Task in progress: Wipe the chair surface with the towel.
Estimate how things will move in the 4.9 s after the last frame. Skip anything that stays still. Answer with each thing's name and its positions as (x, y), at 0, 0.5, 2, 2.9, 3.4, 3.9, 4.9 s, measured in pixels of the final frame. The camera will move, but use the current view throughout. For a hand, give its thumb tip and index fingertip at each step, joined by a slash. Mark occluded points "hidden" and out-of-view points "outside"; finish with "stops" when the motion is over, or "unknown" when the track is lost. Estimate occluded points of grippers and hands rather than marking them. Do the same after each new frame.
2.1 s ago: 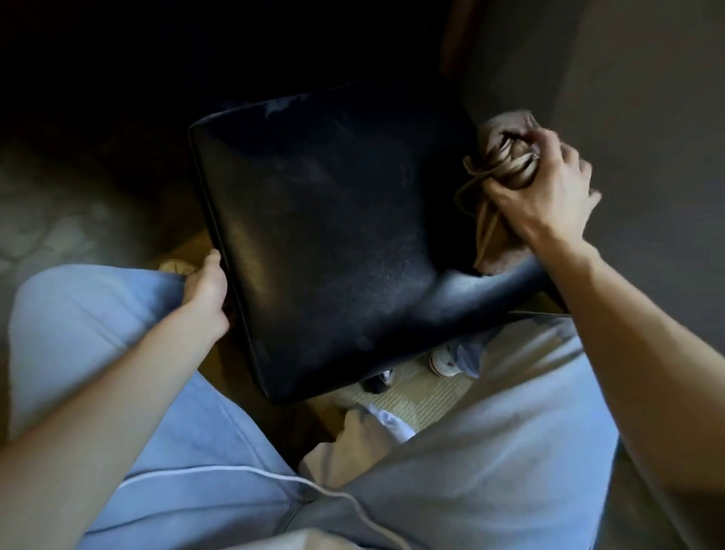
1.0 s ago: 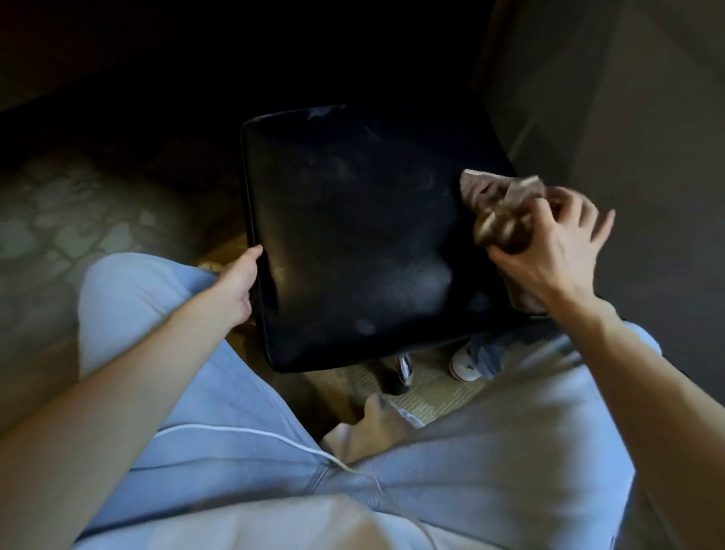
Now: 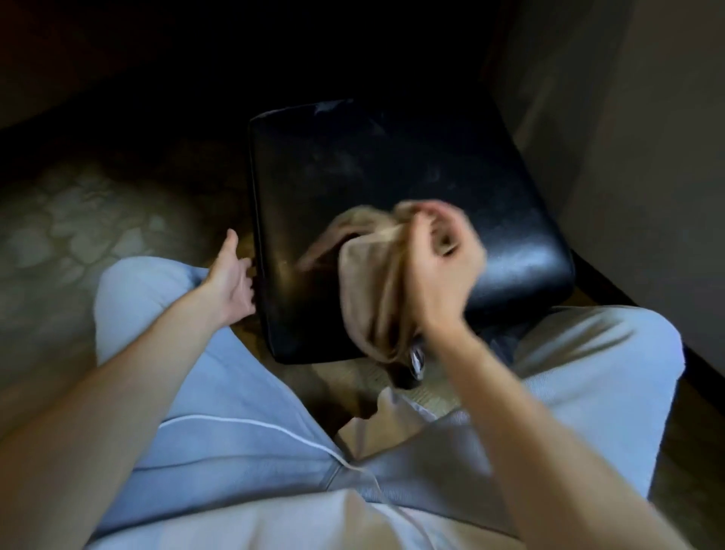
brown towel: (376, 272) (450, 216) (422, 88) (266, 211) (373, 109) (336, 127) (305, 144)
left hand: (234, 227)/(267, 257) (266, 251)/(290, 273) (194, 208)/(225, 230) (207, 183)/(252, 199) (187, 182)/(239, 207) (188, 165)/(234, 187) (184, 206)/(242, 229)
right hand: (422, 221)/(415, 211) (424, 274)/(444, 239) (409, 98)/(449, 74) (234, 255)/(249, 232) (351, 85)/(388, 46) (285, 123)/(306, 118) (252, 155)/(272, 151)

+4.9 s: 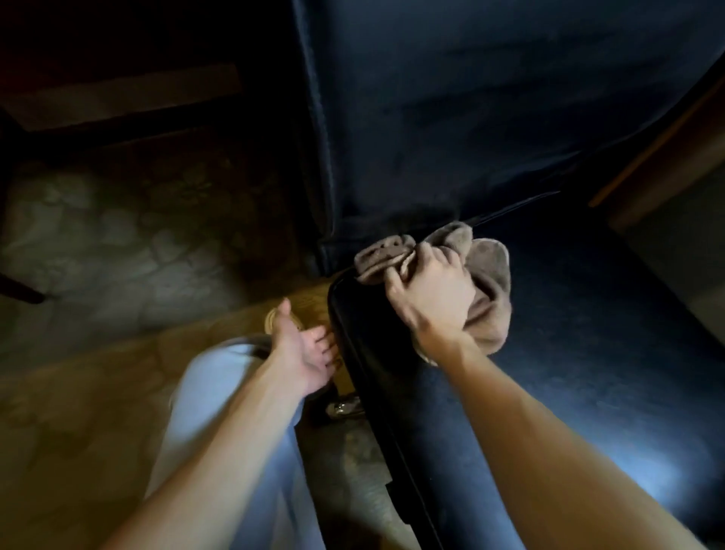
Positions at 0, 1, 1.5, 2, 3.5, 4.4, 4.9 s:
brown towel: (453, 284) (336, 333) (278, 277) (301, 275) hidden (480, 218) hidden
left hand: (290, 297)/(336, 328) (217, 262)/(275, 267) (203, 263)/(242, 266) (194, 280)/(228, 284) outside outside outside
right hand: (388, 275)/(409, 273) (305, 331)/(309, 312) (300, 262)/(283, 263) (350, 257)/(346, 254) unknown

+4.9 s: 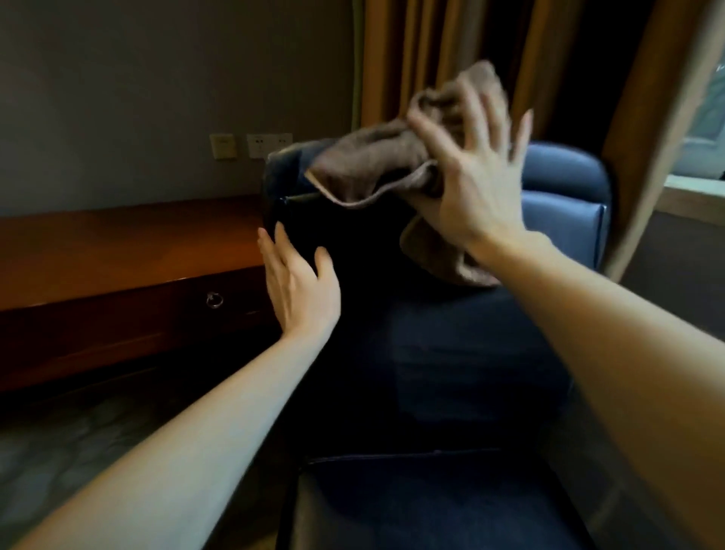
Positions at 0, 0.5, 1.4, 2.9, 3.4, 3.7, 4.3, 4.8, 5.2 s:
brown towel: (419, 164) (420, 324) (591, 225) (661, 247) (556, 518) (597, 506) (675, 329) (578, 512) outside
left hand: (319, 244)/(275, 222) (335, 257)/(291, 237) (388, 253)/(350, 229) (470, 328)/(429, 249) (489, 336)/(432, 259) (487, 337)/(433, 259) (478, 335)/(433, 260) (471, 327)/(425, 258) (541, 448)/(526, 371)
right hand: (406, 190)/(416, 121) (397, 369)/(394, 336) (578, 256)/(581, 196) (666, 266)/(695, 209) (554, 510)/(544, 503) (640, 480)/(620, 471) (656, 344)/(680, 311) (569, 519)/(573, 527) outside

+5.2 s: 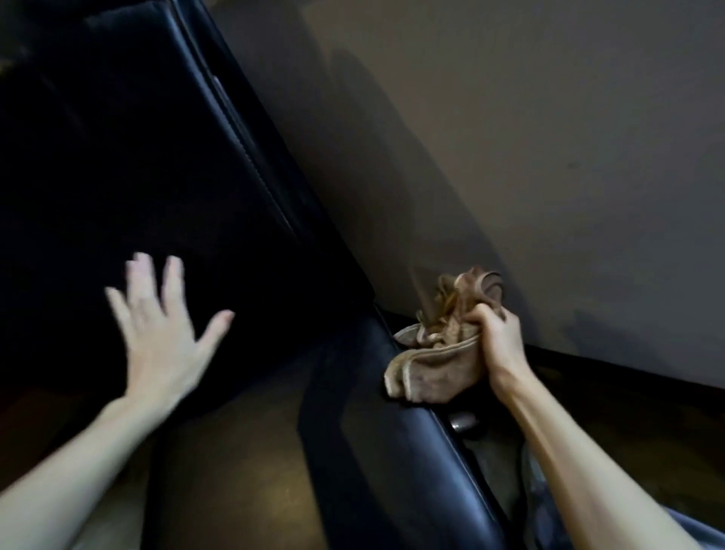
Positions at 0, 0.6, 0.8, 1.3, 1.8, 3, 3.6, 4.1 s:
brown towel: (446, 340) (449, 384) (433, 312) (296, 239) outside outside (103, 20) outside
left hand: (227, 312)/(172, 260) (412, 407)/(367, 339) (409, 408)/(367, 339) (198, 335)/(203, 313) outside outside outside outside
right hand: (465, 314)/(457, 312) (441, 385)/(427, 394) (410, 318)/(407, 314) (279, 192)/(286, 188) outside outside (66, 18)/outside outside

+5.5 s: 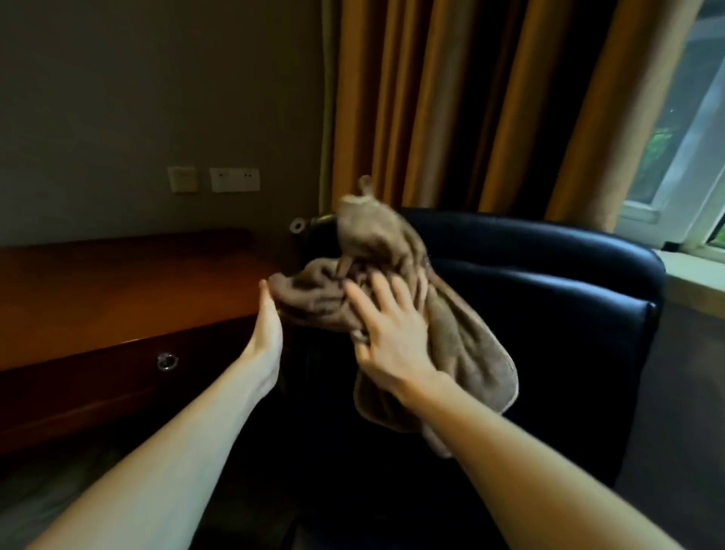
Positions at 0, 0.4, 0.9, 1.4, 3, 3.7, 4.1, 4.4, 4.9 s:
brown towel: (397, 312) (392, 508) (424, 474) outside hidden hidden hidden hidden hidden
black leather swivel chair: (464, 425) (464, 425) outside hidden hidden hidden hidden hidden hidden
left hand: (263, 279)/(302, 299) (228, 294)/(272, 320) outside/(94, 416) unknown
right hand: (357, 330)/(354, 288) (331, 549)/(334, 540) (553, 411)/(535, 374) unknown

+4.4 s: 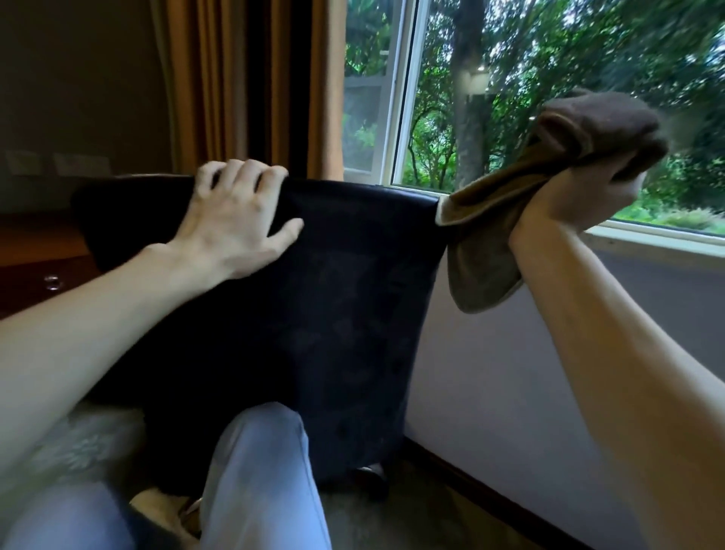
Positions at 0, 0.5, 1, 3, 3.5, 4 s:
brown towel: hidden (412, 222) (401, 386) hidden hidden (355, 256)
black leather swivel chair: hidden (294, 319) (322, 301) stops

